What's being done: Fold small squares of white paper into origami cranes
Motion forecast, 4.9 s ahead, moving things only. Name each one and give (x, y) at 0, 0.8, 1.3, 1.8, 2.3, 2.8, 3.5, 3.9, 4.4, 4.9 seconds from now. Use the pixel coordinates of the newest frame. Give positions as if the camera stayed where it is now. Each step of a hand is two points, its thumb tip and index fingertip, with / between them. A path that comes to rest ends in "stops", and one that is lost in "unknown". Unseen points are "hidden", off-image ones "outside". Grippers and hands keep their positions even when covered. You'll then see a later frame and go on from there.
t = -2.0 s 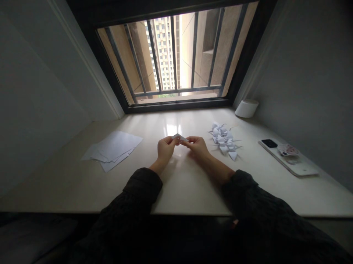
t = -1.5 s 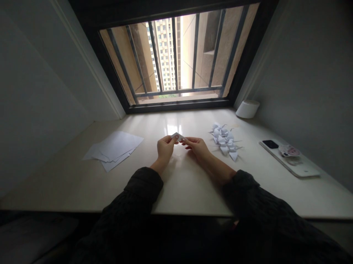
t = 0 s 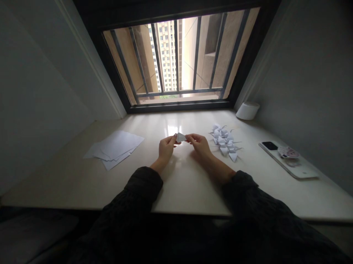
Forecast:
left hand: (178, 134)/(181, 138) (178, 135)/(181, 139) (176, 133)/(178, 138) (175, 133)/(178, 136) (183, 137)/(178, 126) (182, 140)/(180, 131) (187, 146)/(187, 142) (182, 143)/(184, 137) (182, 144)/(184, 140) (183, 142)/(182, 135)
right hand: (186, 136)/(183, 137) (186, 135)/(183, 135) (180, 143)/(179, 136) (184, 141)/(181, 140) (182, 139)/(183, 139) (184, 139)/(185, 138) (188, 141)/(183, 137) (187, 138)/(186, 137) (189, 136)/(192, 138) (189, 137)/(191, 139)

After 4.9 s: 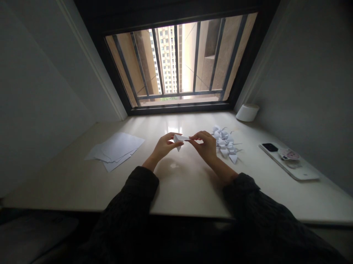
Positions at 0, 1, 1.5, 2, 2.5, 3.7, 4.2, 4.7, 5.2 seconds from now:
right hand: (188, 139)/(191, 141) (184, 141)/(184, 138) (185, 141)/(183, 138) (186, 140)/(184, 138) (184, 141)/(183, 134) (185, 140)/(184, 137) (185, 139)/(185, 137) (185, 139)/(185, 137) (185, 139)/(185, 135)

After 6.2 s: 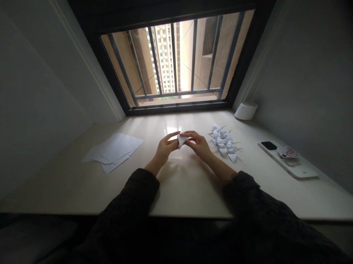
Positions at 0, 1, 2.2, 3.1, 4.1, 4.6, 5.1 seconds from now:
left hand: (181, 141)/(180, 133) (181, 140)/(180, 133) (181, 140)/(179, 135) (182, 142)/(181, 144) (179, 140)/(180, 140) (180, 139)/(180, 138) (176, 137)/(178, 136)
right hand: (183, 141)/(181, 135) (184, 140)/(184, 136) (185, 138)/(184, 135) (184, 141)/(183, 138) (182, 141)/(181, 145) (181, 143)/(183, 148) (179, 144)/(182, 149)

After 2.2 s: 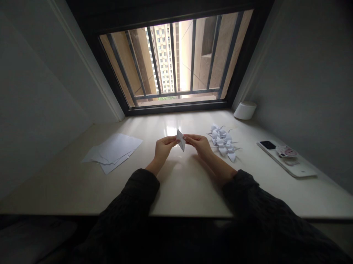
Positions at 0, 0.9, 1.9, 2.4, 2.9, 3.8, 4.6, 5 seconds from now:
left hand: (181, 140)/(179, 135) (182, 142)/(181, 143) (179, 140)/(179, 140) (179, 139)/(179, 138) (176, 137)/(177, 136) (172, 133)/(175, 135) (176, 136)/(179, 138) (173, 134)/(174, 135)
right hand: (185, 138)/(184, 135) (183, 141)/(182, 138) (182, 141)/(181, 145) (180, 143)/(182, 148) (179, 144)/(182, 149) (178, 145)/(181, 151) (178, 145)/(183, 151) (178, 145)/(178, 148)

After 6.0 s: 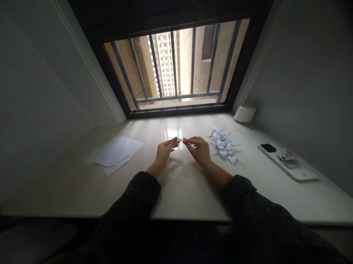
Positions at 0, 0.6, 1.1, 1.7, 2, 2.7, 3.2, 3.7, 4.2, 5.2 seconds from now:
left hand: (176, 138)/(179, 141) (176, 138)/(177, 139) (177, 139)/(178, 139) (175, 138)/(177, 139) (175, 137)/(177, 139) (174, 137)/(175, 138) (179, 139)/(181, 135) (179, 140)/(180, 134) (177, 139)/(180, 135) (181, 142)/(182, 136)
right hand: (184, 142)/(182, 140) (181, 145)/(180, 142) (183, 142)/(182, 145) (181, 142)/(180, 144) (180, 143)/(180, 144) (180, 146)/(182, 143) stops

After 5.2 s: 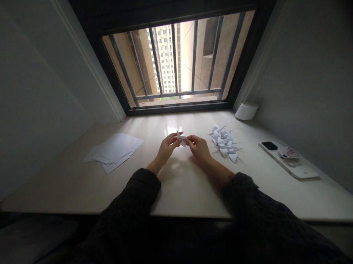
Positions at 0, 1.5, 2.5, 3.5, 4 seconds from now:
left hand: (182, 139)/(183, 133) (173, 134)/(176, 131) (179, 138)/(183, 135) (183, 143)/(185, 140) (181, 143)/(181, 135)
right hand: (185, 140)/(184, 143) (186, 137)/(185, 134) (185, 141)/(182, 135) (186, 142)/(180, 136) (187, 139)/(185, 136)

